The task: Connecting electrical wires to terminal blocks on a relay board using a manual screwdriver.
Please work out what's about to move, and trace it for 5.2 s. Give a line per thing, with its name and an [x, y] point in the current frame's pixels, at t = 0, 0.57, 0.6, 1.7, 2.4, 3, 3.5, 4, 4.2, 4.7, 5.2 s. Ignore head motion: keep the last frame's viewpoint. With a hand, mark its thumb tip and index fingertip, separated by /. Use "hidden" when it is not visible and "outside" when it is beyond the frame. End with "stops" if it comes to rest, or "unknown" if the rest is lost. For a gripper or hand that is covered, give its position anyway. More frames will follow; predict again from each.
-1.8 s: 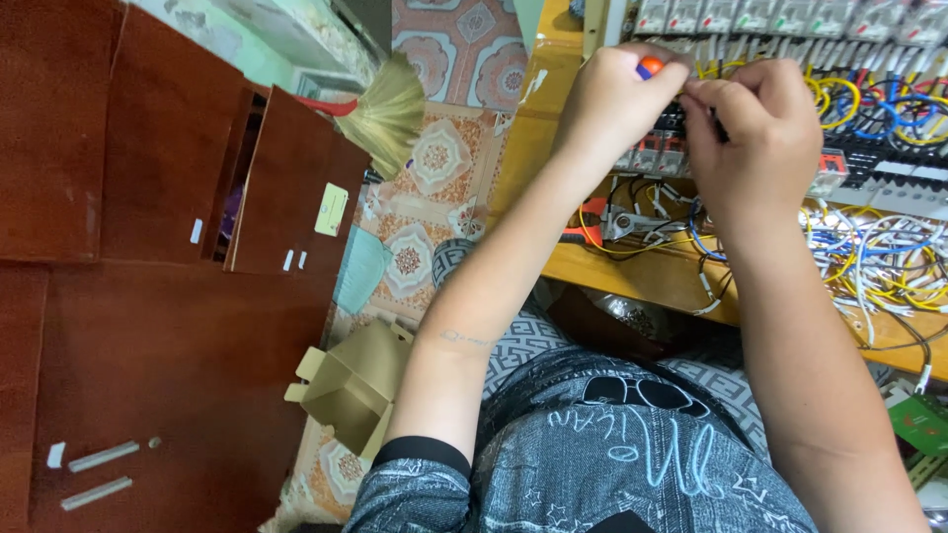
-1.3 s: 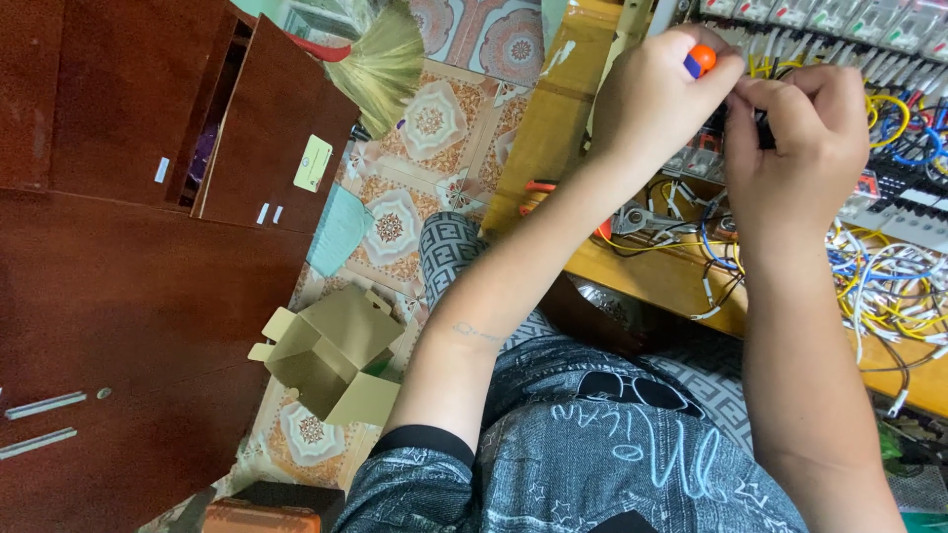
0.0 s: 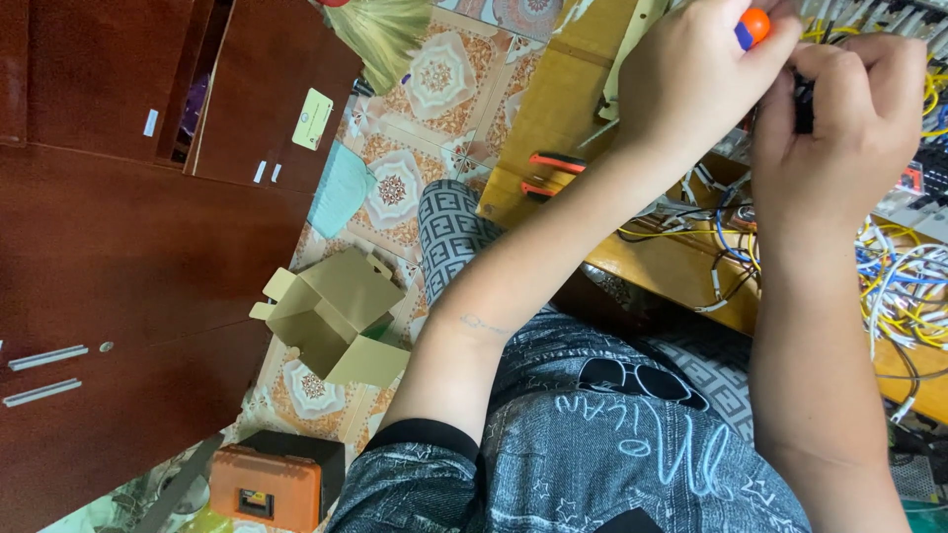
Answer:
orange and blue screwdriver: [752, 28] [746, 26] [747, 27] [837, 14] [879, 51] [908, 35] [891, 17] [891, 26] [899, 41] [877, 39] [864, 40]
left hand: [787, 18]/[758, 26] [797, 25]/[758, 2] [797, 30]/outside [786, 94]/[810, 34] [817, 145]/[877, 115] [831, 161]/[904, 89] [834, 122]/[898, 41] [863, 151]/[927, 72] [833, 121]/[906, 117] [792, 114]/[885, 99] [770, 101]/[872, 83]
right hand: [790, 56]/[801, 54] [798, 54]/[811, 56] [800, 53]/[812, 59] [805, 58]/[825, 66] [814, 61]/[829, 69] [823, 69]/[831, 64] [821, 54]/[832, 62] [828, 68]/[833, 68] [812, 73]/[829, 62] [825, 80]/[832, 57] [837, 87]/[841, 71]

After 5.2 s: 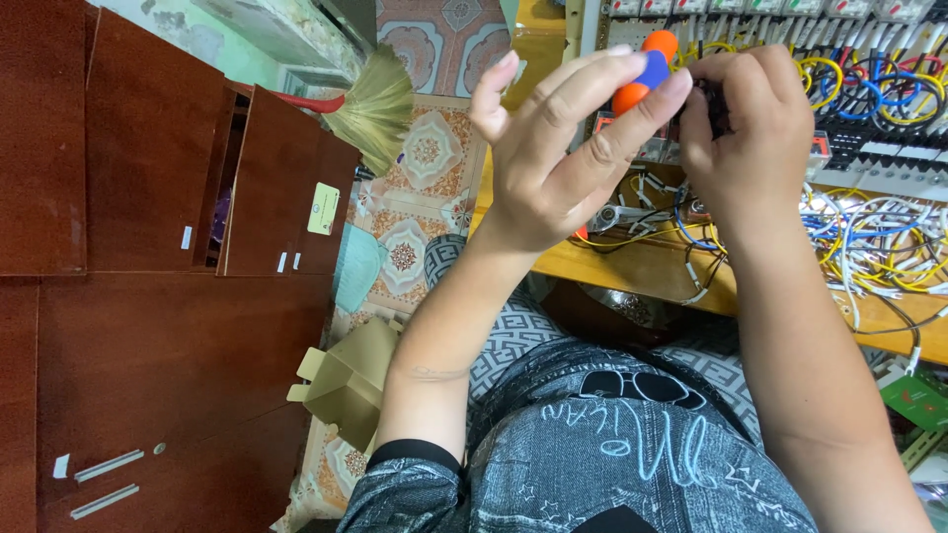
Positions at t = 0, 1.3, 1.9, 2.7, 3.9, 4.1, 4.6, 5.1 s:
orange and blue screwdriver: [656, 56] [667, 51] [673, 52] [662, 68] [611, 170] [614, 171] [620, 175] [627, 176]
left hand: [614, 110]/[673, 83] [641, 121]/[699, 57] [685, 117]/[698, 75] [627, 115]/[686, 71] [610, 212]/[608, 202] [599, 204]/[617, 208] [611, 213]/[627, 219] [633, 227]/[646, 221]
right hand: [703, 88]/[699, 75] [704, 92]/[705, 81] [698, 93]/[704, 82] [685, 81]/[689, 80] [718, 108]/[728, 81] [722, 114]/[729, 83] [708, 124]/[736, 78] [699, 116]/[730, 106]

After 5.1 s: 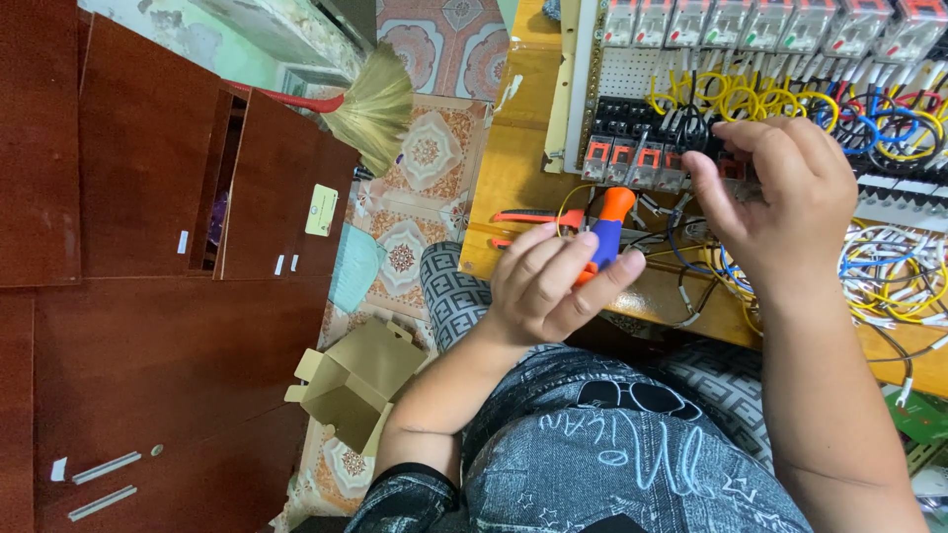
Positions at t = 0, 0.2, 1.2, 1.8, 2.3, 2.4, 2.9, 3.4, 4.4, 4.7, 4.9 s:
orange and blue screwdriver: [615, 212] [609, 209] [637, 187] [637, 193] [642, 191] [638, 195] [639, 188] [644, 191] [661, 191] [649, 191] [646, 196]
left hand: [621, 261]/[633, 260] [637, 258]/[626, 231] [670, 250]/[633, 188] [659, 246]/[647, 212] [685, 256]/[633, 184] [658, 258]/[653, 205] [670, 244]/[640, 194] [695, 257]/[667, 222] [673, 236]/[734, 213] [685, 237]/[689, 204] [704, 257]/[648, 210]
right hand: [690, 148]/[722, 139] [697, 147]/[718, 141] [661, 175]/[691, 160] [662, 173]/[689, 158] [661, 171]/[689, 161] [660, 173]/[687, 160] [661, 172]/[687, 158] [664, 180]/[692, 156] unknown

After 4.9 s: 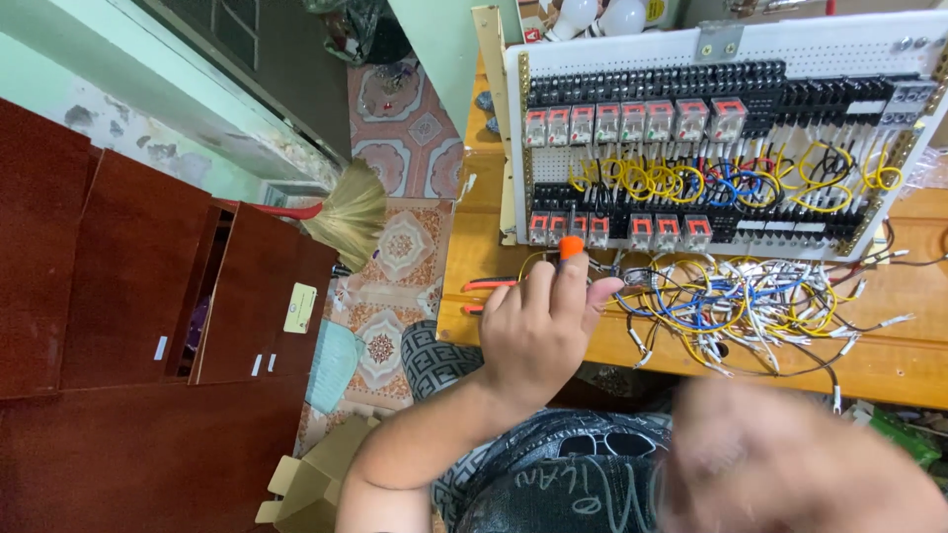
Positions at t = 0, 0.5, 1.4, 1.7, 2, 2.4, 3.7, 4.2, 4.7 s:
orange and blue screwdriver: [572, 247] [563, 246] [546, 261] [545, 253] [549, 255] [551, 256] [546, 257] [546, 255] [541, 250]
left hand: [622, 287]/[576, 258] [590, 293]/[578, 231] [559, 295]/[556, 279] [554, 294]/[558, 276] [567, 282]/[562, 268] [557, 298]/[566, 262] [588, 291]/[560, 265] [564, 290]/[556, 257] [575, 293]/[551, 274]
right hand: [697, 430]/[655, 407] [596, 250]/[584, 199] [586, 236]/[585, 208] [581, 232]/[585, 210] stops

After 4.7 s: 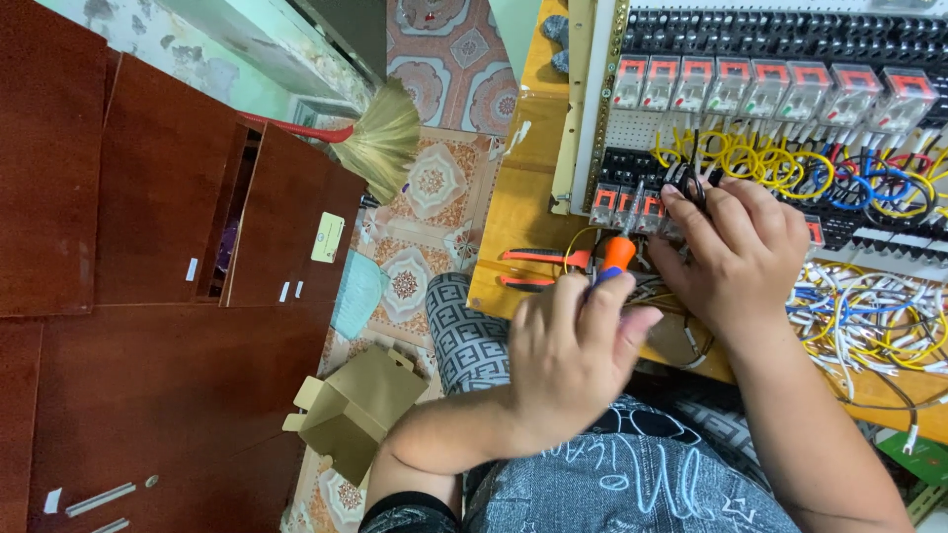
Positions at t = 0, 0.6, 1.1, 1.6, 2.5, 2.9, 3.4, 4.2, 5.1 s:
orange and blue screwdriver: [618, 255] [605, 255] [610, 240] [613, 246] [627, 237] [614, 237] [618, 235] [627, 234] [621, 240]
left hand: [654, 318]/[625, 284] [628, 301]/[612, 282] [632, 277]/[620, 265] [633, 281]/[624, 267] [652, 268]/[647, 257] [612, 275]/[637, 248] [634, 288]/[649, 278] [620, 282]/[649, 248] [644, 279]/[617, 230]

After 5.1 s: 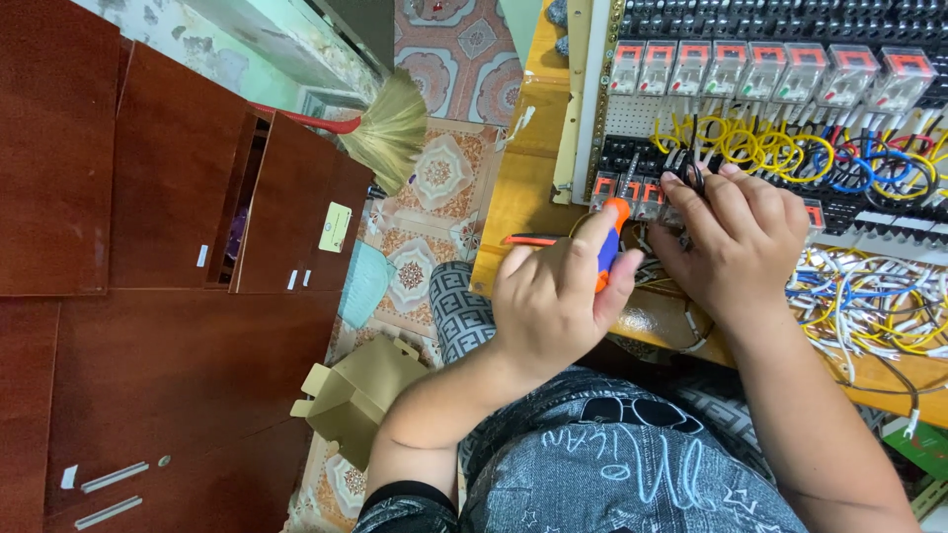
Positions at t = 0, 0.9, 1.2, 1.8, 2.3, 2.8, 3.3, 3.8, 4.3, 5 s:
orange and blue screwdriver: [615, 218] [611, 209] [604, 229] [635, 218] [628, 203] [629, 217] [630, 218] [638, 227] [643, 230] [618, 226]
left hand: [637, 256]/[611, 208] [613, 254]/[625, 208] [611, 267]/[605, 249] [652, 271]/[654, 269] [648, 231]/[626, 219] [649, 269]/[662, 239] [629, 261]/[649, 258] [697, 305]/[653, 242] [646, 264]/[681, 234] [616, 275]/[595, 250]

